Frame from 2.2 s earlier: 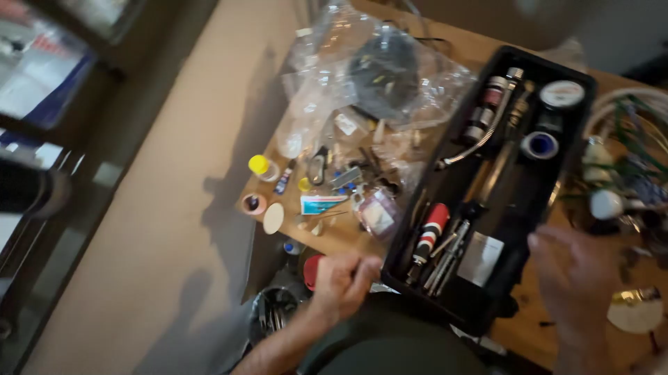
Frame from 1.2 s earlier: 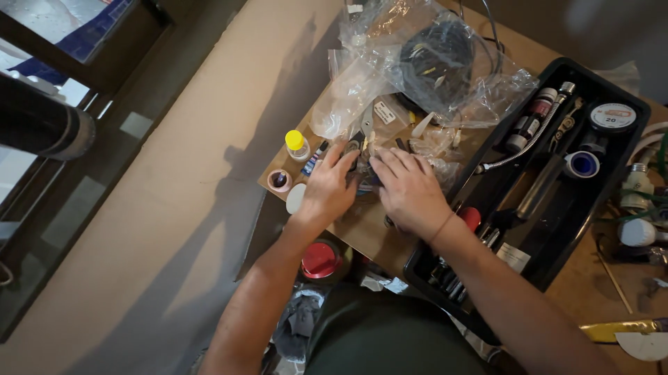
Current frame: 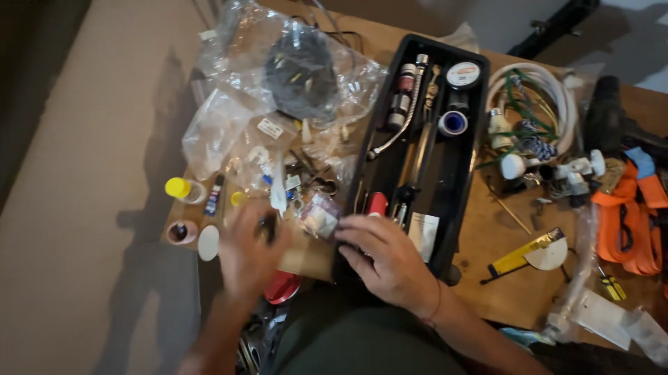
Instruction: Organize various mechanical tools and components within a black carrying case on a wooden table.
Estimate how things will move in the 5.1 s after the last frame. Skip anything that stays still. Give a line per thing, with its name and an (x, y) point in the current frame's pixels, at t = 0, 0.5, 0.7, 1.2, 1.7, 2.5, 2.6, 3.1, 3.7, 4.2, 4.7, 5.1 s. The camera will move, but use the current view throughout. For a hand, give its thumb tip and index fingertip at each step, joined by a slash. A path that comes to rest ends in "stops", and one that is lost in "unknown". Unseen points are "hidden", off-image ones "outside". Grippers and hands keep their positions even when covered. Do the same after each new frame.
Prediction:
scissors with black and grey handles: (276, 203) (424, 227) (406, 222) (363, 218) (352, 240) (353, 224) stops
small metal latch with blue rollers: (291, 184) (291, 184) (291, 184) (291, 184) (291, 184) (288, 184) (288, 186) (271, 200) (368, 252) (372, 215) (381, 175) (380, 173)
left hand: (281, 223)/(273, 209) (419, 258)/(419, 241) (404, 243)/(408, 226) (356, 268)/(353, 257) (353, 278)/(349, 272) (289, 197)/(283, 173) (294, 200)/(289, 173) (285, 202)/(280, 180) (353, 253)/(356, 244) (343, 236)/(345, 224) (273, 196)/(263, 174) (283, 179)/(279, 169)
right hand: (343, 250)/(337, 235) (437, 218)/(433, 208) (418, 212)/(412, 184) (363, 203)/(379, 174) (352, 245)/(353, 219) (354, 255)/(357, 248) (361, 256)/(362, 249) (380, 262)/(379, 245) (352, 269)/(362, 233) (360, 238)/(371, 194) (375, 188)/(380, 154) (317, 191)/(307, 174)

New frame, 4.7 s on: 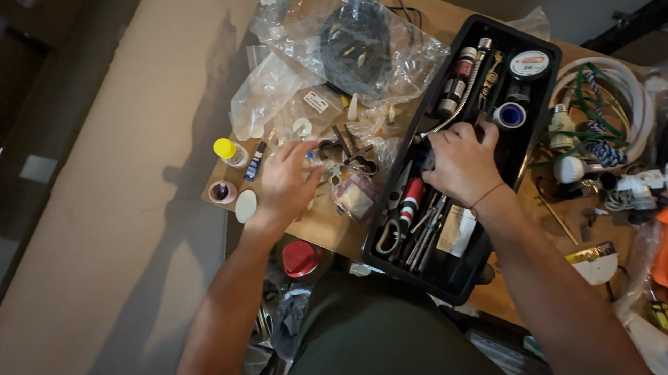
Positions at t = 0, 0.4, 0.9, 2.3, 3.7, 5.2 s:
bunch of dark metal brackets: (353, 156) (351, 153) (402, 131) (452, 253) (484, 212) (433, 160)
shiny metal clamp brackets: hidden hidden (355, 155) (355, 154) (451, 129) (455, 127)
left hand: (321, 166)/(315, 143) (331, 151)/(327, 141) (329, 133)/(331, 118) (355, 164)/(350, 171) (461, 114)/(461, 107) (475, 220)/(478, 188)
right hand: (423, 173)/(433, 138) (365, 167)/(358, 149) (397, 127)/(393, 109) (452, 269)/(449, 244) (467, 216)/(497, 187) (502, 256)/(507, 250)

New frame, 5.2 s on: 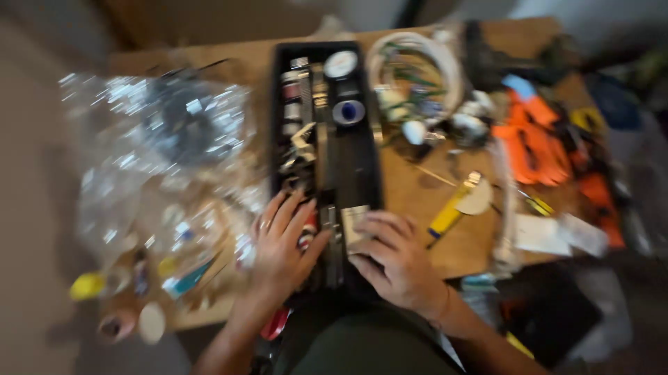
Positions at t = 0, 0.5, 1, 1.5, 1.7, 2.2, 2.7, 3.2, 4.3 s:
coiled orange strap: (522, 154) (522, 154) (522, 154) (522, 154) (522, 154) (522, 154) (508, 144) (526, 143) (347, 190)
coiled orange strap: (550, 156) (550, 156) (550, 156) (550, 156) (550, 156) (550, 156) (531, 135) (549, 135) (379, 183)
left hand: (327, 233)/(313, 205) (402, 255)/(406, 230) (405, 259)/(405, 232) (382, 261)/(380, 232) (373, 261)/(370, 235) (370, 258)/(366, 234) (344, 262)/(338, 241) (341, 265)/(336, 244) (358, 185)/(330, 157)
right hand: (351, 257)/(352, 250) (454, 260)/(452, 257) (469, 261)/(469, 256) (550, 173)/(570, 156) (534, 152)/(566, 133) (520, 154)/(541, 140) (504, 150)/(540, 136) (524, 150)/(556, 140) (389, 174)/(362, 169)

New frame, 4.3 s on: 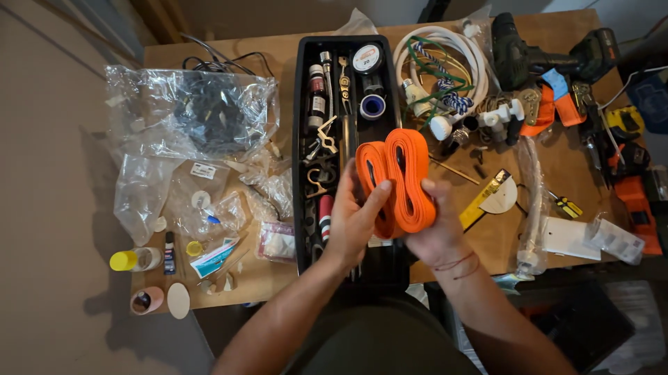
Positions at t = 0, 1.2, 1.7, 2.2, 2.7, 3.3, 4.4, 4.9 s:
coiled orange strap: (376, 185) (389, 127) (391, 133) (403, 160) (406, 177) (387, 166) (386, 145) (384, 143)
coiled orange strap: (410, 180) (490, 226) (489, 228) (489, 232) (475, 200) (478, 180) (515, 219) (522, 233)
left hand: (392, 180)/(363, 151) (424, 127)/(379, 102) (425, 124)/(388, 110) (434, 128)/(401, 126) (450, 169)/(400, 147) (419, 184)/(371, 147) (437, 158)/(384, 132) (450, 170)/(395, 134)
right hand: (424, 171)/(396, 164) (503, 232)/(473, 214) (498, 230)/(467, 211) (501, 242)/(469, 225) (485, 209)/(459, 188) (488, 186)/(452, 169) (527, 229)/(498, 218) (534, 239)/(505, 229)

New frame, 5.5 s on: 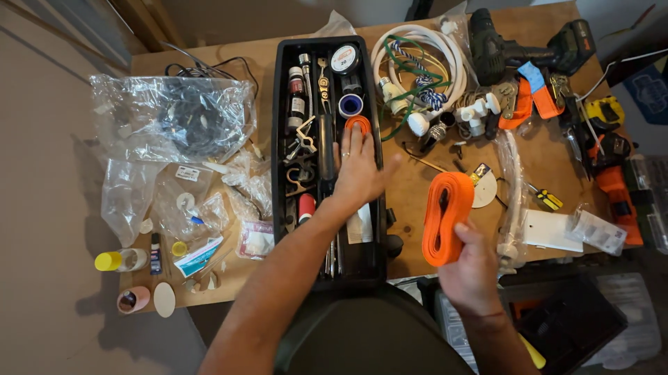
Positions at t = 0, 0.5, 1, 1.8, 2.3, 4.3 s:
coiled orange strap: (447, 218) (352, 242) (344, 234) (370, 215) (361, 241) (361, 241)
metal ratchet with orange strap and hook: (553, 95) (553, 95) (553, 95) (553, 95) (565, 91) outside
left hand: (400, 155)/(369, 133) (300, 206)/(309, 196) (347, 272)/(341, 246) (384, 253)/(374, 192) (398, 265)/(384, 209) (458, 212)/(441, 151)
right hand: (459, 225)/(447, 226) (362, 240)/(343, 226) (349, 219)/(328, 223) (463, 195)/(458, 186) (570, 93)/(592, 88) outside

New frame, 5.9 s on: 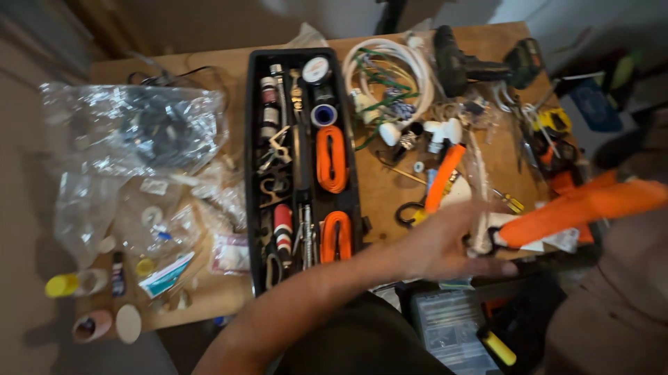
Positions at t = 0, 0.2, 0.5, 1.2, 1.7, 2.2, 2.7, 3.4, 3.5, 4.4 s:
metal ratchet with orange strap and hook: (626, 187) (589, 144) (389, 181) (372, 197) (356, 205) (356, 215) (356, 210) (366, 223) (368, 226) (366, 234)
left hand: (506, 269)/(509, 209) (448, 269)/(454, 243) (325, 182)/(322, 174) (361, 229)/(345, 199) (357, 225)/(344, 193) (354, 230)/(347, 204) (349, 232)/(343, 208) (362, 258)/(349, 211) (345, 253)/(335, 222) (329, 244)/(326, 232)

